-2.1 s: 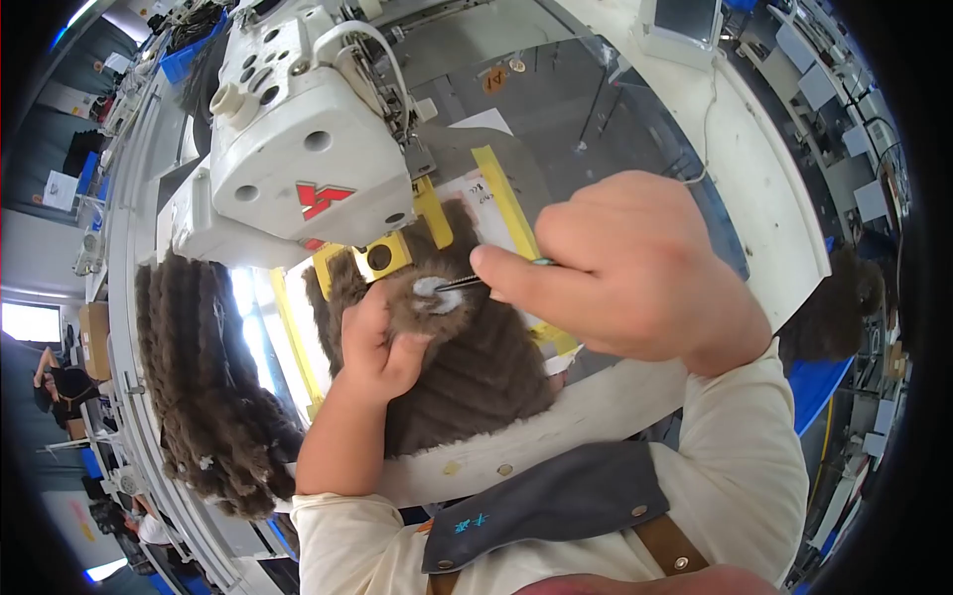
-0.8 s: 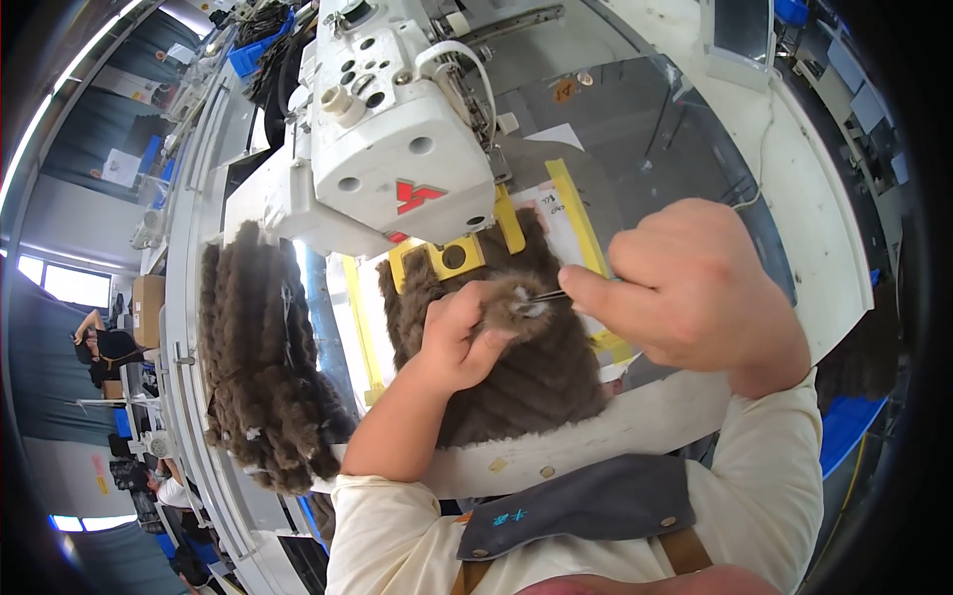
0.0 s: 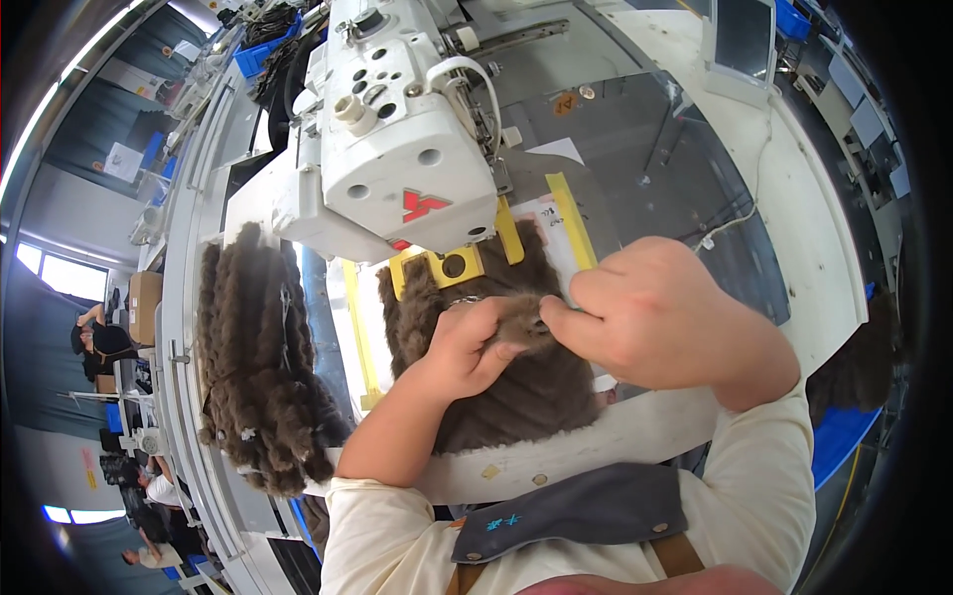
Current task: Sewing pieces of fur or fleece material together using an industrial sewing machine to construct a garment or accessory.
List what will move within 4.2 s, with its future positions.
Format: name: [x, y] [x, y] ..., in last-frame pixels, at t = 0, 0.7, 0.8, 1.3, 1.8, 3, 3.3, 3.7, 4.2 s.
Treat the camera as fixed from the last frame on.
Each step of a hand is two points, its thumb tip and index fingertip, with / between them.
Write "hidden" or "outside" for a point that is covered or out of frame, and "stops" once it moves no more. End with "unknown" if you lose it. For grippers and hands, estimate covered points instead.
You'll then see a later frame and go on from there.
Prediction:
green-handled thread snips: hidden hidden hidden [550, 316] hidden [568, 305] [569, 322] stops
left hand: [528, 341]/[527, 305] [536, 344]/[537, 302] [537, 345]/[537, 303] [538, 345]/[538, 302] [541, 344]/[541, 302] [499, 335]/[512, 300] [501, 340]/[508, 304] [507, 342]/[510, 316] [508, 338]/[511, 306]
right hand: [587, 330]/[568, 313] [592, 335]/[601, 326] [593, 335]/[602, 326] [593, 332]/[596, 320] [593, 334]/[580, 314] [609, 316]/[593, 294] [614, 322]/[598, 312] [603, 323]/[583, 312] [608, 316]/[596, 310]

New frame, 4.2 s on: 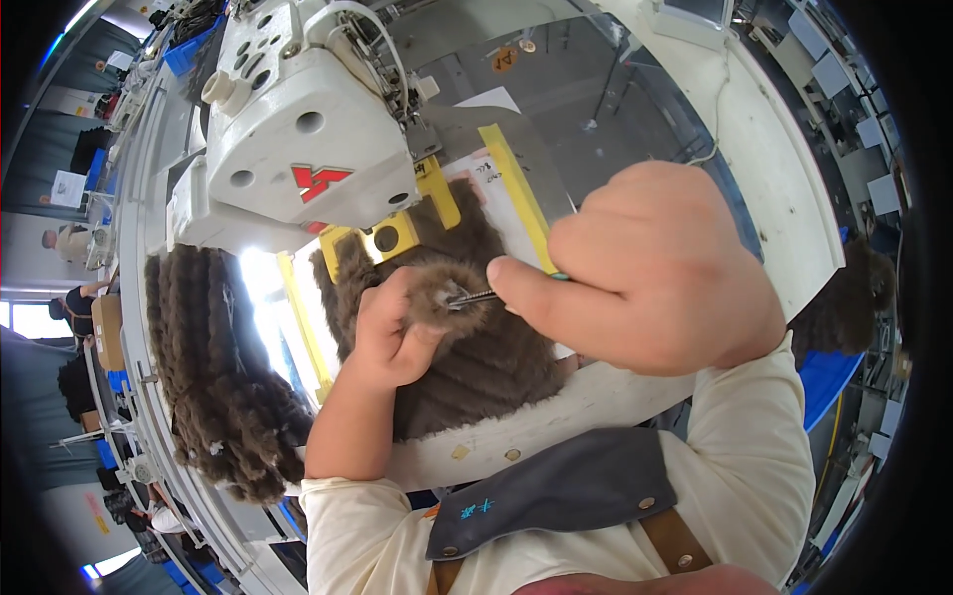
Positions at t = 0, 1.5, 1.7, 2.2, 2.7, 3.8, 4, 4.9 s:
green-handled thread snips: [497, 293] [487, 297] [487, 296] [493, 289] [565, 115] [558, 118] stops
brown fur strap: [442, 300] [475, 292] [477, 290] [482, 286] [480, 263] [469, 254] [469, 256] [478, 294]
left hand: [449, 315]/[450, 278] [476, 309]/[474, 281] [476, 304]/[475, 279] [479, 302]/[477, 276] [470, 281]/[465, 262] [462, 271]/[429, 196] [463, 273]/[425, 192] [445, 303]/[478, 260]
right hand: [557, 283]/[540, 278] [549, 297]/[520, 273] [546, 293]/[521, 274] [546, 287]/[520, 271] [577, 134]/[580, 107] [466, 249]/[469, 237] [460, 257]/[463, 246] [469, 226]/[499, 210]

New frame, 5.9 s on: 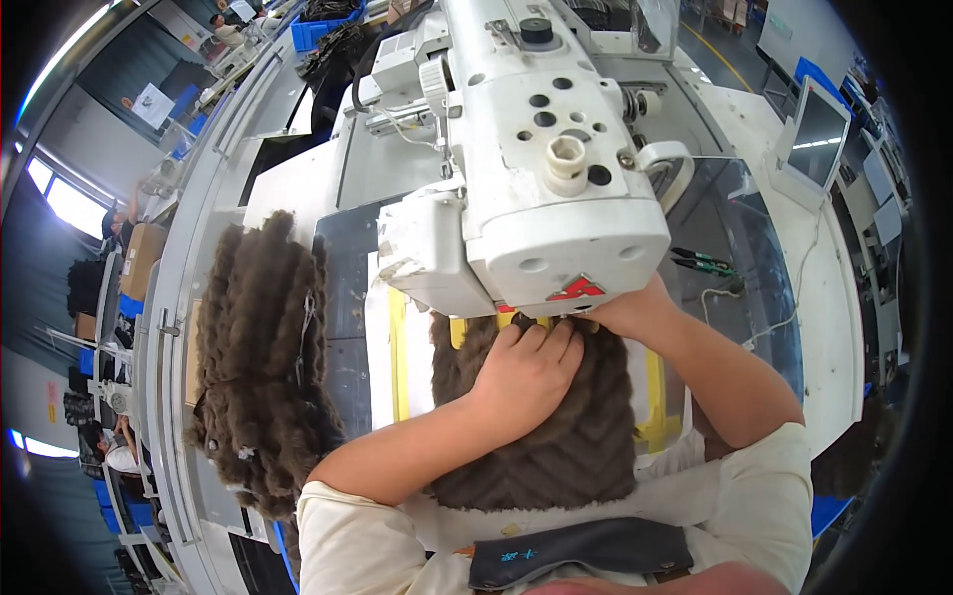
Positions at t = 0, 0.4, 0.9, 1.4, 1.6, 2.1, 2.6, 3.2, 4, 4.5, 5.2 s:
left hand: [554, 367]/[570, 336] [557, 357]/[567, 328] [556, 357]/[558, 342] [556, 357]/[558, 342] [558, 355]/[557, 342] [560, 355]/[561, 340] [556, 351]/[559, 340] [557, 353]/[560, 341] [554, 351]/[556, 338] [550, 350]/[553, 339] [548, 348]/[549, 342]
right hand: [567, 305]/[577, 274] [576, 307]/[572, 264] [578, 300]/[577, 260] [580, 292]/[576, 257] [581, 292]/[578, 257] [582, 293]/[577, 259] [579, 293]/[576, 258] [577, 303]/[575, 265] [602, 343]/[585, 328] [599, 341]/[592, 331] [596, 339]/[589, 327]

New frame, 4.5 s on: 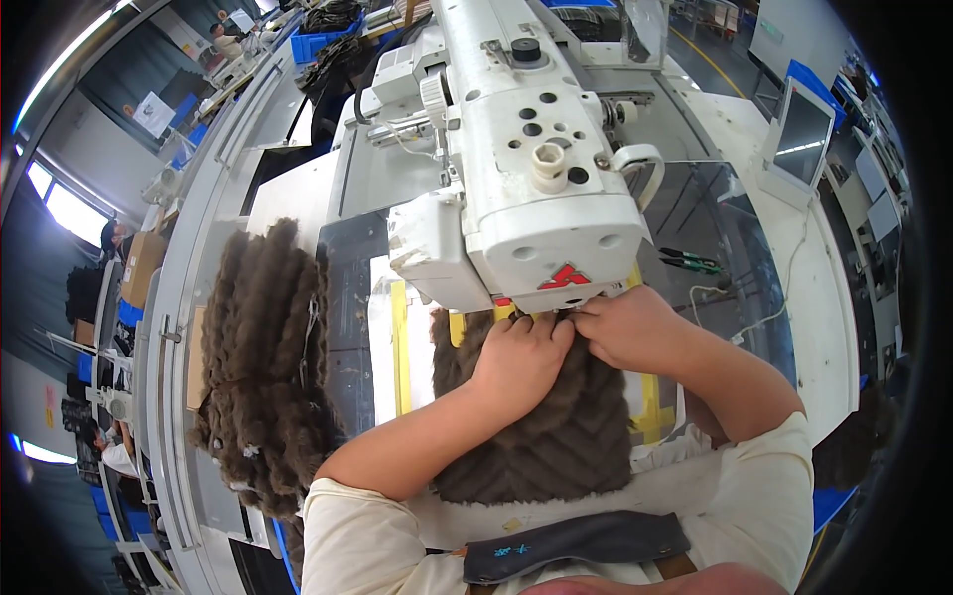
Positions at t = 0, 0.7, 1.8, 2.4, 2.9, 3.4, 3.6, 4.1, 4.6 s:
left hand: [547, 349]/[549, 338] [544, 347]/[545, 341] [546, 348]/[550, 338] [553, 350]/[556, 340] [547, 360]/[562, 332] [555, 372]/[572, 338] [557, 372]/[573, 338] [559, 359]/[571, 328] [549, 356]/[556, 333]
right hand: [593, 340]/[587, 331] [590, 338]/[583, 327] [595, 330]/[587, 324] [604, 325]/[590, 322] [602, 318]/[583, 313] [601, 314]/[582, 307] [602, 308]/[582, 306] [606, 284]/[587, 278] [597, 277]/[577, 265]

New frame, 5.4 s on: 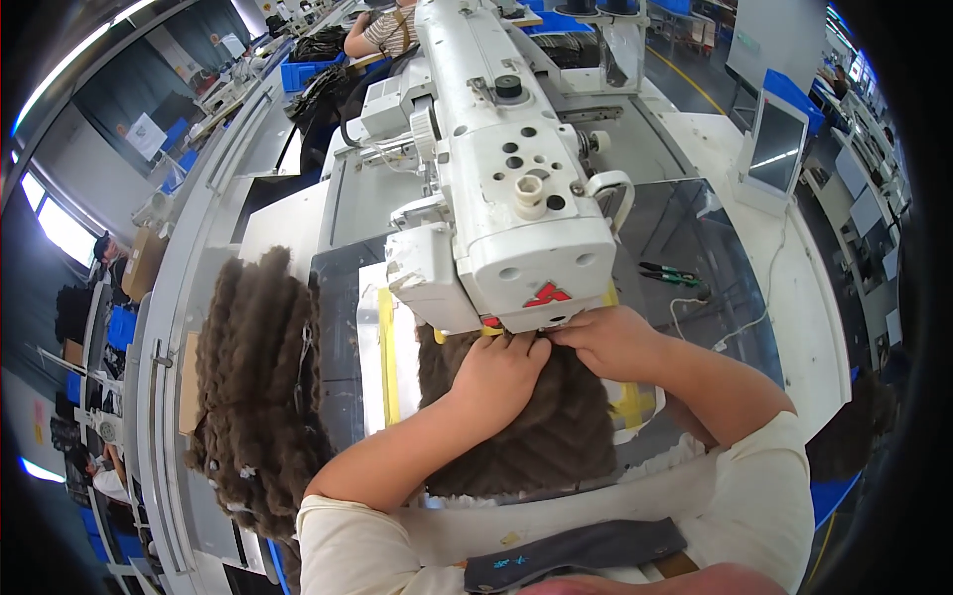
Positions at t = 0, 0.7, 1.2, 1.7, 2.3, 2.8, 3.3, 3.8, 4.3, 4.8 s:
brown fur strap: [536, 409] [538, 419] [541, 429] [533, 430] [571, 393] [594, 371] [669, 446] hidden hidden hidden
brown chevron fur panel: [524, 428] [524, 428] [524, 428] [524, 428] [524, 428] [587, 430] [677, 489] hidden [810, 465] [808, 453]
left hand: [527, 366]/[533, 353] [525, 377]/[534, 357] [530, 393]/[545, 370] [526, 392]/[537, 370] [552, 426]/[543, 403] [564, 408]/[550, 402] [584, 529]/[596, 491] [591, 471]/[604, 444] [591, 466]/[605, 441] [598, 474]/[612, 450]
right hand: [580, 344]/[554, 340] [578, 356]/[555, 351] [580, 368]/[570, 367] [575, 370]/[564, 369] [588, 353]/[583, 347] [632, 373]/[635, 342] [713, 428]/[717, 395] unknown

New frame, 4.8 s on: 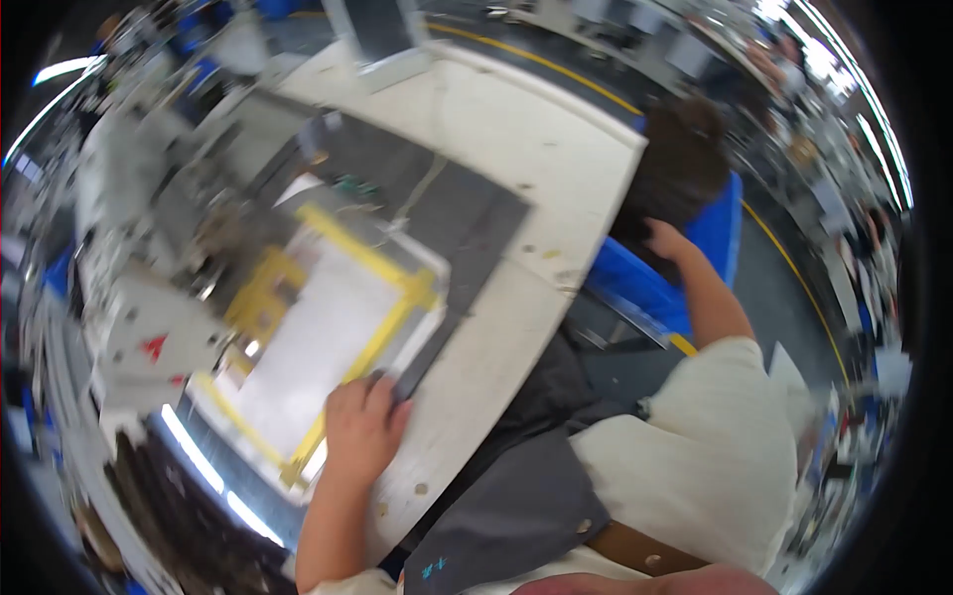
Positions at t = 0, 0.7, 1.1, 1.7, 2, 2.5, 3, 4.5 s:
left hand: [406, 407]/[391, 382] [348, 534]/[341, 547] outside outside outside outside outside outside
right hand: [647, 239]/[644, 215] [419, 278]/[403, 271] [384, 310]/[372, 307] unknown

